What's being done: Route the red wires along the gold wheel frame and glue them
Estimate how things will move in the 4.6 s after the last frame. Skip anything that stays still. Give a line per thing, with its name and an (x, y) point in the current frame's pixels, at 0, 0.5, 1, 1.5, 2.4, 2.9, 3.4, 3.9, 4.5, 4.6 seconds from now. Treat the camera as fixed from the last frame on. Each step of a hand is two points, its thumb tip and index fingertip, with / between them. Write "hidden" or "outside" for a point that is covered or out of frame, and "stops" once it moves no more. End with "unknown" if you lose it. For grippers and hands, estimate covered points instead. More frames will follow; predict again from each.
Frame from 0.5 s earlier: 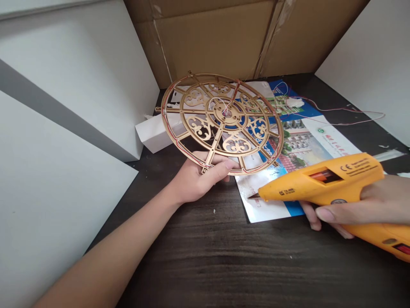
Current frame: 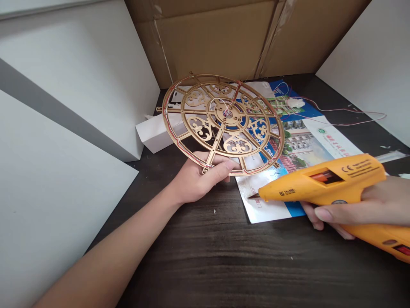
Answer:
yellow hot glue gun: (339, 190) (339, 190) (338, 190) (338, 190) (338, 190) (336, 191) (336, 191) (333, 190) stops

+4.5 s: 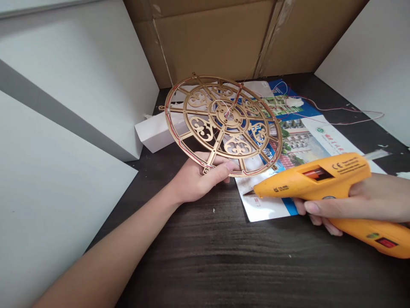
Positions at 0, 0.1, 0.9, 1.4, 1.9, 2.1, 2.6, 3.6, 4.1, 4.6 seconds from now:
left hand: (235, 166)/(234, 180) (235, 166)/(236, 177) (235, 166)/(230, 184) (236, 167)/(231, 184) (236, 167)/(232, 183) (235, 167)/(231, 184) (235, 167)/(233, 183) (235, 166)/(231, 183) (234, 166)/(229, 183) (235, 166)/(228, 185)
right hand: (303, 214)/(321, 230) (303, 213)/(319, 228) (306, 213)/(323, 229) (306, 215)/(322, 228) (302, 211)/(315, 225) (303, 215)/(334, 236) (301, 210)/(335, 237) (306, 214)/(325, 227) (305, 216)/(328, 230) (305, 212)/(320, 228)

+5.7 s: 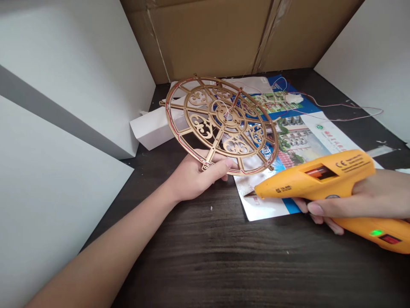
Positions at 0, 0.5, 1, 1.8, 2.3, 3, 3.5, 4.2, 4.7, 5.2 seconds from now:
yellow hot glue gun: (331, 186) (334, 187) (335, 189) (332, 187) (326, 182) (325, 180) (330, 183) (335, 187) (330, 180) (331, 180)
right hand: (304, 213)/(323, 228) (310, 218)/(317, 224) (306, 212)/(325, 230) (305, 210)/(325, 228) (297, 201)/(321, 225) (296, 195)/(320, 222) (302, 203)/(330, 230) (306, 209)/(329, 230) (300, 200)/(325, 225) (302, 200)/(327, 224)

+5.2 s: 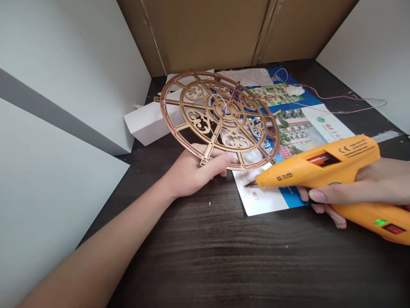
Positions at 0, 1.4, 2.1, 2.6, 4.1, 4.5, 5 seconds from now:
yellow hot glue gun: (334, 173) (336, 176) (339, 175) (339, 177) (339, 174) (337, 174) (342, 178)
right hand: (303, 194)/(328, 218) (313, 209)/(340, 225) (311, 200)/(330, 217) (321, 215)/(335, 221) (321, 212)/(341, 222) (310, 207)/(335, 222) (308, 202)/(336, 220)

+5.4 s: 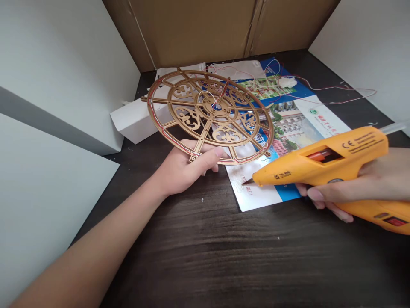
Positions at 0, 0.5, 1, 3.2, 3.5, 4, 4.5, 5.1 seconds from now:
yellow hot glue gun: (334, 169) (338, 172) (337, 170) (328, 164) (328, 162) (324, 164) (322, 165) (325, 170)
left hand: (225, 151)/(215, 174) (225, 151)/(216, 174) (224, 151)/(217, 172) (227, 151)/(217, 173) (226, 150)/(220, 169) (223, 148)/(224, 164) (224, 149)/(216, 171) (224, 149)/(216, 171)
right hand: (303, 197)/(325, 212) (304, 197)/(328, 215) (303, 198)/(332, 213) (294, 186)/(323, 198) (291, 187)/(323, 203) (292, 188)/(318, 205) (298, 196)/(320, 206) (292, 193)/(320, 205)

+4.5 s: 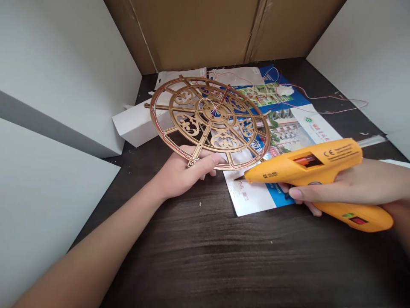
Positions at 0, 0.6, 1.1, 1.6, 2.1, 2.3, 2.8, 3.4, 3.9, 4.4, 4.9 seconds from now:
yellow hot glue gun: (315, 174) (317, 179) (312, 181) (315, 178) (317, 178) (316, 178) (317, 178) (319, 183) (319, 185) (319, 186) (313, 181)
right hand: (292, 202)/(313, 213) (286, 199)/(312, 211) (280, 200)/(311, 218) (288, 204)/(313, 218) (285, 199)/(311, 214) (285, 201)/(312, 214) (282, 195)/(308, 211) (288, 204)/(316, 219) (288, 208)/(312, 219) (285, 207)/(302, 214) (281, 200)/(301, 211)

